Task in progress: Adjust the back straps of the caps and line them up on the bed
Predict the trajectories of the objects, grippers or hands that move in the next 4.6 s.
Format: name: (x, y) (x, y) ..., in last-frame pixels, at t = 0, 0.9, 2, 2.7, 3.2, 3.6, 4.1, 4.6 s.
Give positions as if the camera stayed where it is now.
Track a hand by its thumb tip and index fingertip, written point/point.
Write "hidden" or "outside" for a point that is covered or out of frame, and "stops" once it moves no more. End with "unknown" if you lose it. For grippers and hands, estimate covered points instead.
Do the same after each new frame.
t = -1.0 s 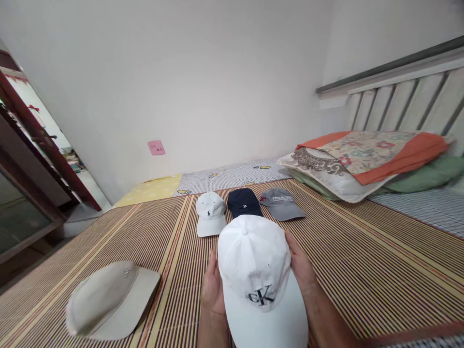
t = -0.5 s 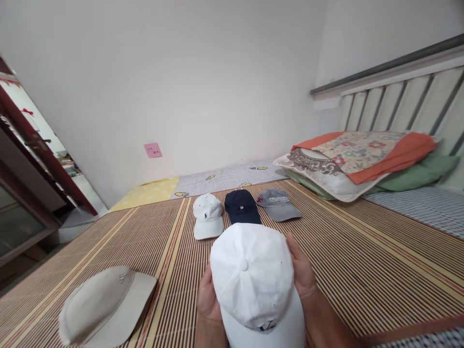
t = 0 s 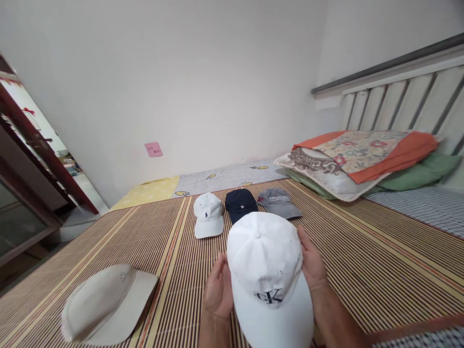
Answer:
white cap with CK logo: (268, 278) (273, 264) (242, 247) (239, 245) (245, 245) (268, 234) (294, 236) (292, 245)
left hand: (223, 252)/(235, 247) (243, 266)/(243, 249) (219, 261)/(214, 239) (217, 260)/(211, 238) (224, 256)/(226, 235) (251, 261)/(251, 253) (281, 267)/(279, 263) (255, 246)/(265, 246)
right hand: (295, 224)/(270, 220) (313, 222)/(274, 218) (263, 243)/(253, 243) (264, 245)/(254, 243) (273, 246)/(264, 244) (297, 243)/(284, 237) (321, 247)/(312, 238) (322, 256)/(309, 247)

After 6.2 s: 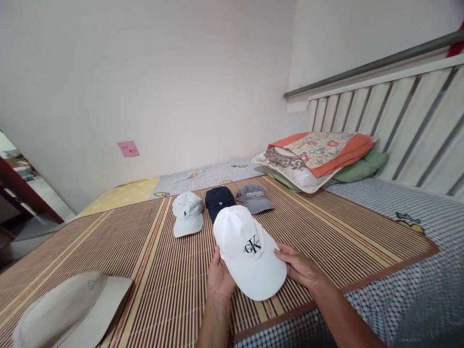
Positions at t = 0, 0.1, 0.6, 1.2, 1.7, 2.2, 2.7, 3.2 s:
white cap with CK logo: (249, 251) (250, 251) (252, 252) (262, 241) (267, 245) (270, 245) (275, 252) (274, 252)
left hand: (220, 244)/(228, 233) (220, 244)/(228, 233) (219, 244)/(229, 233) (241, 252)/(243, 252) (252, 254)/(254, 255) (254, 256)/(251, 253) (255, 256)/(254, 256) (254, 256)/(255, 258)
right hand: (273, 250)/(264, 244) (273, 250)/(264, 244) (277, 252)/(268, 245) (283, 247)/(280, 243) (290, 251)/(285, 248) (291, 245)/(289, 243) (297, 246)/(299, 252) (297, 243)/(294, 241)

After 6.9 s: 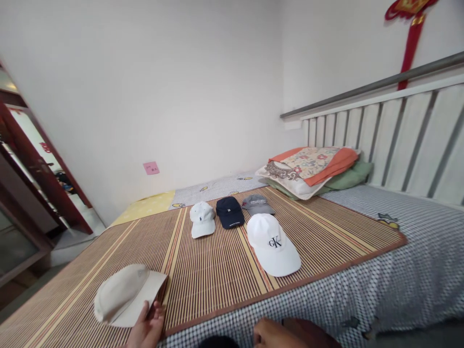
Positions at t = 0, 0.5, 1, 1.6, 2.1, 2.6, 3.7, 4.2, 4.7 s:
beige cap: (129, 295) (129, 294) (159, 266) (192, 235) (203, 215) (209, 224) (212, 228) (208, 225) (214, 232)
right hand: outside/(259, 347) outside outside (247, 337)/(247, 339) (242, 334)/(250, 338) unknown

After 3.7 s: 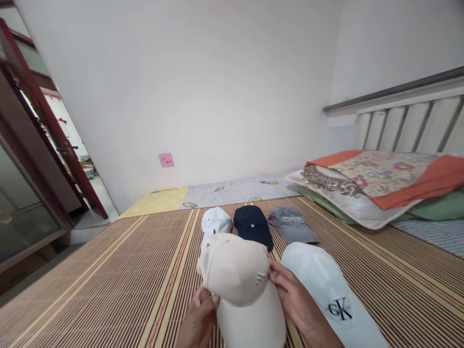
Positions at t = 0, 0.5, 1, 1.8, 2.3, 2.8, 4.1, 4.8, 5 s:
beige cap: (241, 285) (236, 279) (243, 293) (244, 311) (242, 309) (244, 310) (244, 305) stops
left hand: (218, 293)/(218, 281) (213, 284)/(208, 263) unknown
right hand: (267, 271)/(260, 260) (267, 282)/(257, 262) (270, 278)/(266, 280) (273, 287)/(260, 285) (256, 329)/(243, 310) (263, 340)/(254, 329) (244, 304)/(244, 307) (239, 311)/(234, 314) (241, 304)/(240, 314)

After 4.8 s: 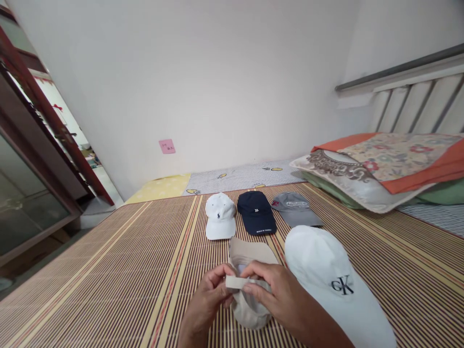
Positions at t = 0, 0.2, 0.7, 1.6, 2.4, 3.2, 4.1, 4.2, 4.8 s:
right hand: (246, 286)/(241, 289) (247, 280)/(247, 289) (251, 279)/(250, 287) (256, 281)/(253, 288) (254, 279)/(251, 285) (249, 285)/(246, 289) (250, 282)/(249, 288) (250, 282)/(249, 288) (253, 281)/(253, 285)

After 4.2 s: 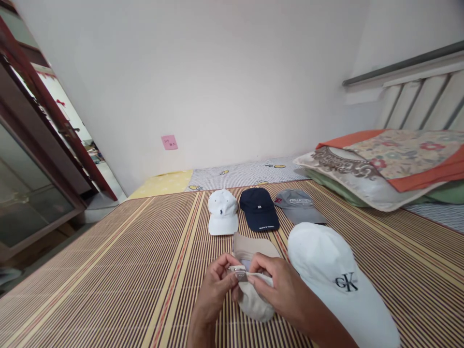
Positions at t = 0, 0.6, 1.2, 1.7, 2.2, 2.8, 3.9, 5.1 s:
left hand: (243, 271)/(240, 272) (245, 272)/(241, 274) (246, 277)/(244, 277) (244, 276)/(242, 278) (247, 273)/(243, 277) (248, 276)/(242, 280) (250, 278)/(245, 281) (242, 277)/(240, 279)
right hand: (254, 277)/(253, 282) (257, 276)/(258, 279) (254, 276)/(258, 283) (252, 281)/(256, 288) (252, 274)/(258, 286) (258, 279)/(262, 288) (257, 283)/(264, 292) (264, 274)/(265, 284)

